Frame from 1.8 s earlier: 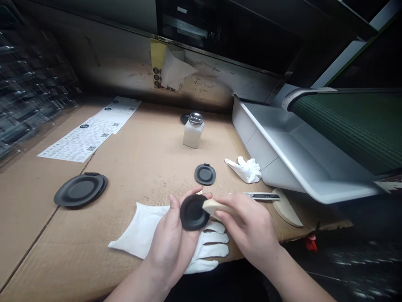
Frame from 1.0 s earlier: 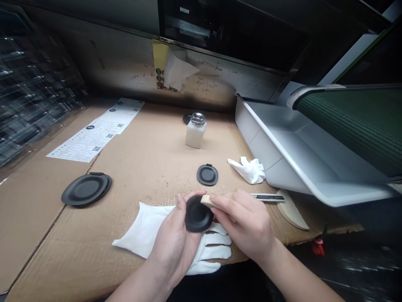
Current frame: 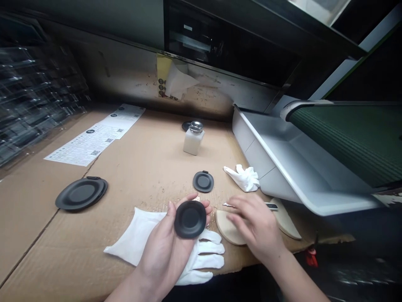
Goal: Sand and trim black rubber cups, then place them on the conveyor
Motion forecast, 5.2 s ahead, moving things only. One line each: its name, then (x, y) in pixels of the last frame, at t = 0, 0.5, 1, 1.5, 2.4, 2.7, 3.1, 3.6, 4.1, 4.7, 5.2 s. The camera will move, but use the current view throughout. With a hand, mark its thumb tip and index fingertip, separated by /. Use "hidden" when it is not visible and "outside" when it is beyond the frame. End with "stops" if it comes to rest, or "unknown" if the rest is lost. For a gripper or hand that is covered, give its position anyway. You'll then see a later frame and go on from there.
black rubber cup: (190, 219) (191, 217) (191, 224) (193, 220) (188, 216) (185, 215) (183, 213) (184, 212) (184, 213) (184, 213) (193, 224)
crumpled white wiping glove: (244, 177) (229, 176) (182, 198) (211, 181) (242, 175) stops
silver and black utility knife: (266, 206) (266, 206) (266, 206) (259, 205) (247, 202) (197, 215) (188, 213) (187, 212) (186, 215) (187, 216) (242, 194)
left hand: (176, 201)/(194, 196) (179, 201)/(194, 192) (184, 203)/(198, 202) (185, 203)/(194, 194) (177, 203)/(189, 192) (172, 202)/(185, 194) (168, 202)/(181, 194) (170, 202)/(182, 193) (169, 201)/(183, 193) (170, 201)/(184, 194) (182, 204)/(200, 201)
right hand: (229, 209)/(226, 201) (223, 171)/(221, 174) (188, 199)/(195, 205) (217, 182)/(221, 189) (248, 207)/(245, 199) (211, 229)/(203, 210) (202, 229)/(195, 208) (201, 226)/(194, 208) (202, 228)/(192, 211) (203, 228)/(194, 212) (240, 198)/(235, 186)

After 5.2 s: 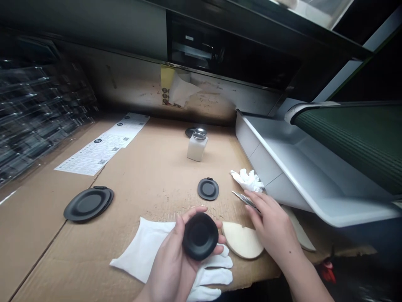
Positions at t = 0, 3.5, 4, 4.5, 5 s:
black rubber cup: (200, 236) (250, 275) (187, 228) (189, 226) (191, 229)
beige half-round sanding pad: (242, 240) hidden (240, 237) (202, 229) (239, 225)
silver and black utility knife: (249, 203) (259, 211) stops
right hand: (248, 207)/(242, 194) (260, 284)/(240, 222) (240, 241)/(230, 223) (207, 236)/(199, 231) (238, 225)/(233, 215)

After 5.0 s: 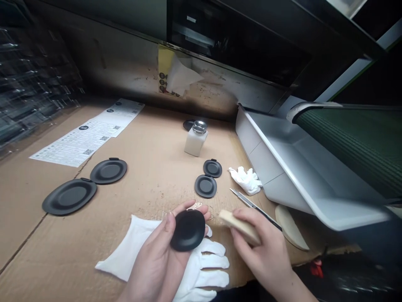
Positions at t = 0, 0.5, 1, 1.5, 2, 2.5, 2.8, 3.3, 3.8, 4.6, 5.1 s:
beige half-round sanding pad: (239, 226) (199, 220) (199, 220) (202, 246) (203, 225) (197, 250) (184, 252) (194, 248) (197, 245) (184, 215) (210, 230)
left hand: (175, 210)/(193, 203) (175, 211)/(194, 206) (175, 210)/(194, 206) (174, 210)/(193, 206) (175, 212)/(192, 207) (171, 212)/(189, 208) (172, 212)/(189, 207) (172, 212)/(188, 208) (177, 216)/(199, 211) (169, 212)/(191, 204) (167, 212)/(194, 207)
right hand: (238, 226)/(234, 216) (210, 235)/(198, 222) (206, 236)/(196, 222) (220, 248)/(208, 241) (210, 238)/(199, 230) (208, 258)/(197, 252) (198, 263)/(185, 253) (207, 253)/(195, 244) (206, 241)/(193, 247) (190, 232)/(182, 219) (214, 227)/(210, 215)

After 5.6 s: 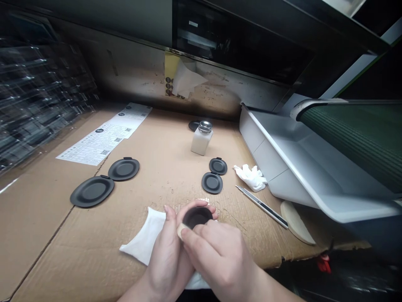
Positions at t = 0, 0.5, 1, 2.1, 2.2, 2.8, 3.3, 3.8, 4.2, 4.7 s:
black rubber cup: (197, 220) (191, 230) (197, 225) (198, 222) (197, 216) (199, 220) (198, 225) (199, 225) (198, 219) (198, 223)
beige half-round sanding pad: (182, 230) (187, 205) (226, 226) (184, 235) (185, 216) (184, 228) (256, 224) (251, 227) (198, 238) (247, 229)
right hand: (191, 239)/(181, 223) (194, 222)/(186, 213) (223, 232)/(215, 225) (195, 235)/(186, 221) (196, 231)/(187, 220) (192, 242)/(183, 231) (253, 225)/(252, 216) (247, 228)/(245, 217) (201, 238)/(196, 223) (242, 232)/(239, 222)

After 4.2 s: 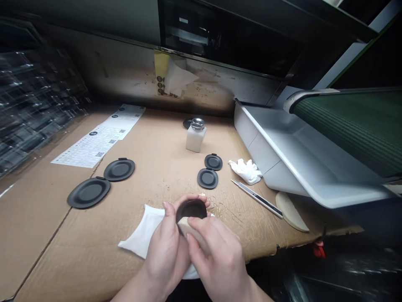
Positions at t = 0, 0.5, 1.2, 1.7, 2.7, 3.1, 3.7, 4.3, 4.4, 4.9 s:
beige half-round sanding pad: (192, 232) (238, 220) (195, 229) (219, 188) (242, 219) stops
crumpled white wiping glove: (246, 171) (246, 171) (246, 171) (246, 171) (246, 171) (246, 171) (242, 156) (208, 132) (209, 133) (183, 197)
silver and black utility knife: (258, 199) (258, 199) (258, 199) (258, 199) (249, 193) (247, 194) (242, 190) stops
left hand: (171, 200)/(196, 198) (170, 199)/(196, 195) (181, 203)/(199, 197) (181, 201)/(198, 196) (176, 202)/(187, 188) (176, 202)/(187, 188) (180, 204)/(189, 190) (185, 207)/(186, 192) (186, 208)/(187, 192) (185, 205)/(194, 200)
right hand: (194, 231)/(189, 218) (234, 223)/(230, 214) (206, 238)/(197, 227) (229, 202)/(221, 191) (250, 195)/(248, 191) (248, 193)/(245, 192) (243, 144)/(240, 149) (193, 119)/(198, 119) (193, 118)/(197, 119) (191, 192)/(191, 197)

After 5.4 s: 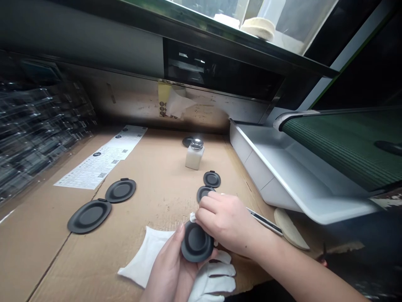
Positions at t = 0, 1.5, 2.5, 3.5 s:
black rubber cup: (197, 241) (209, 243) (199, 238) (201, 238)
crumpled white wiping glove: (193, 217) (233, 182) (254, 192) (254, 192)
silver and black utility knife: (264, 221) (264, 221) (239, 223) (235, 232)
left hand: (193, 224)/(203, 226) (212, 262)/(204, 215) (209, 246)/(201, 218) (210, 248)/(203, 219)
right hand: (200, 216)/(208, 224) (238, 183)/(238, 186) (258, 227)/(244, 218) (259, 240)/(247, 239)

